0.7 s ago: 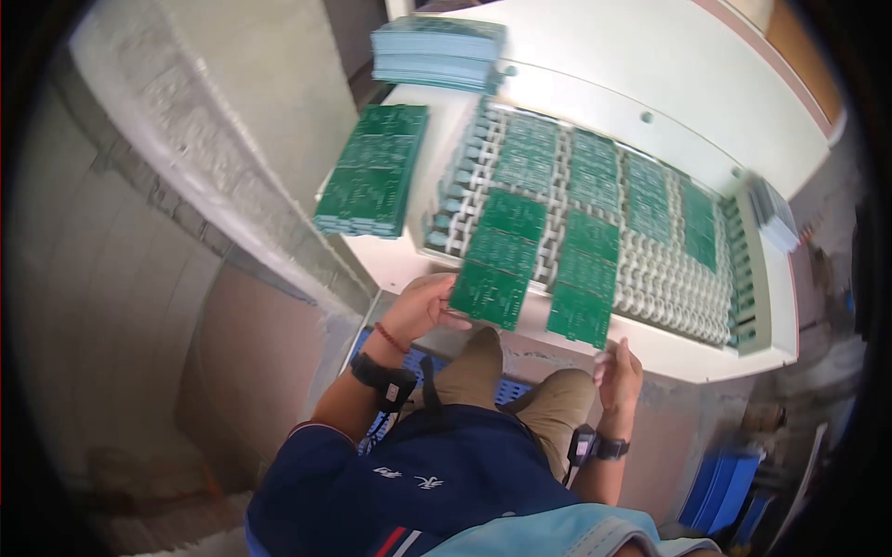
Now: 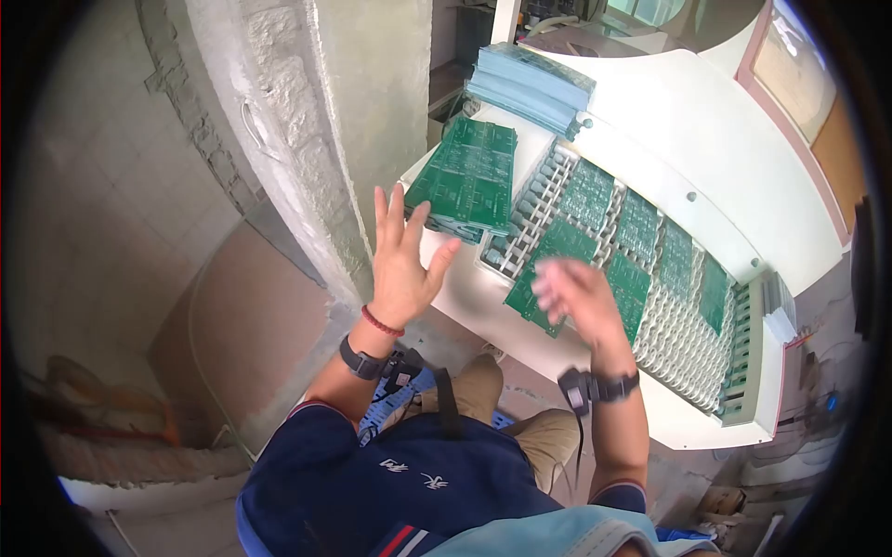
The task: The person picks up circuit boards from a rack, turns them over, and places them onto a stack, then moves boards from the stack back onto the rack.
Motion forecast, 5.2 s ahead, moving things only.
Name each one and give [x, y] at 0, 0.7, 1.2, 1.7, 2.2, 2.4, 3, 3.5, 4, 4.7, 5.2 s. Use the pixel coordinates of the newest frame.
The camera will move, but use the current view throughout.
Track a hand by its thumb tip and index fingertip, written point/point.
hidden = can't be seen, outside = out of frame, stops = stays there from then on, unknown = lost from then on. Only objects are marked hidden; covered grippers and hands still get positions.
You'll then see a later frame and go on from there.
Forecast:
green circuit board: hidden hidden [570, 324] [675, 318] [676, 308] [677, 298] [688, 284] [688, 261] stops
green circuit board: hidden hidden hidden hidden [719, 330] [719, 278] stops
bunch of green circuit boards: hidden [540, 295] [543, 312] [544, 317] [538, 324] [543, 328] [545, 324] [567, 335] [567, 328] [562, 287] [567, 277]
green circuit board: hidden hidden hidden hidden hidden hidden hidden hidden hidden [623, 320] [624, 292]
left hand: [453, 242]/[425, 206] [507, 308]/[536, 295] [535, 335]/[548, 310] [517, 339]/[529, 314] [510, 344]/[522, 321] [514, 346]/[527, 325] [525, 341]/[537, 323] [545, 344]/[561, 332] [522, 352]/[539, 360] [513, 299]/[527, 305] [497, 288]/[512, 303]
right hand: [552, 266]/[540, 271] [562, 354]/[553, 356] [607, 375]/[600, 381] [694, 358]/[693, 365] [698, 357]/[712, 357] [659, 332]/[685, 327] [682, 334]/[701, 329] [583, 384]/[601, 374] [574, 385]/[567, 393] [621, 371]/[612, 375] [668, 408]/[657, 413]

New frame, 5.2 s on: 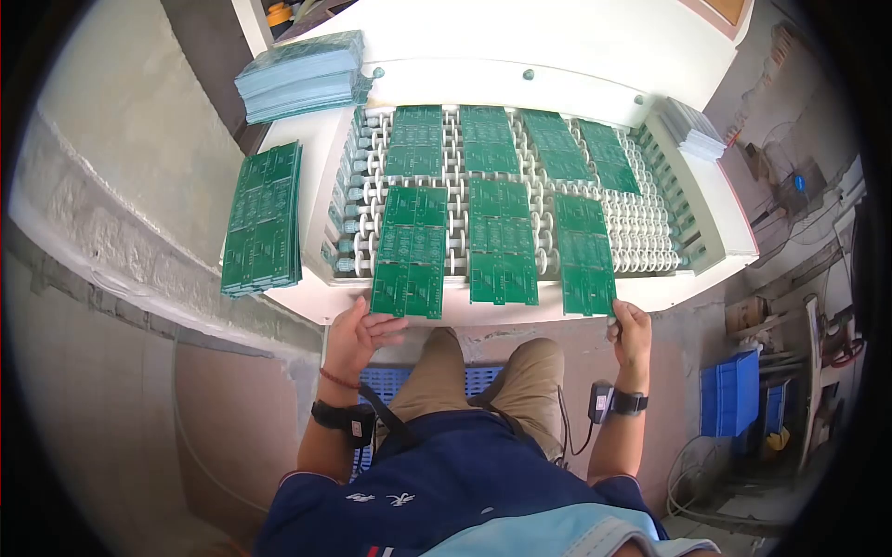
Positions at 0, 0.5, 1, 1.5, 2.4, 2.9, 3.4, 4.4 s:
bunch of green circuit boards: [411, 251] [402, 176] stops
green circuit board: [584, 253] [563, 224] stops
bunch of green circuit boards: hidden hidden hidden [340, 253] [412, 307] [419, 319] [418, 322] [376, 341]
green circuit board: hidden hidden hidden hidden [616, 202] [605, 181] stops
left hand: [359, 298]/[385, 300] [211, 303]/[226, 275] [265, 307]/[228, 290] [294, 348]/[315, 320] [389, 345]/[407, 306] [401, 348]/[411, 322] [403, 345]/[409, 323] [350, 370]/[362, 339]
right hand: [619, 300]/[610, 311] [626, 304]/[616, 311] [346, 248]/[354, 248] [397, 276]/[392, 280] [645, 244]/[641, 251] [588, 273]/[588, 270] [467, 362]/[471, 369] [475, 317]/[474, 321]

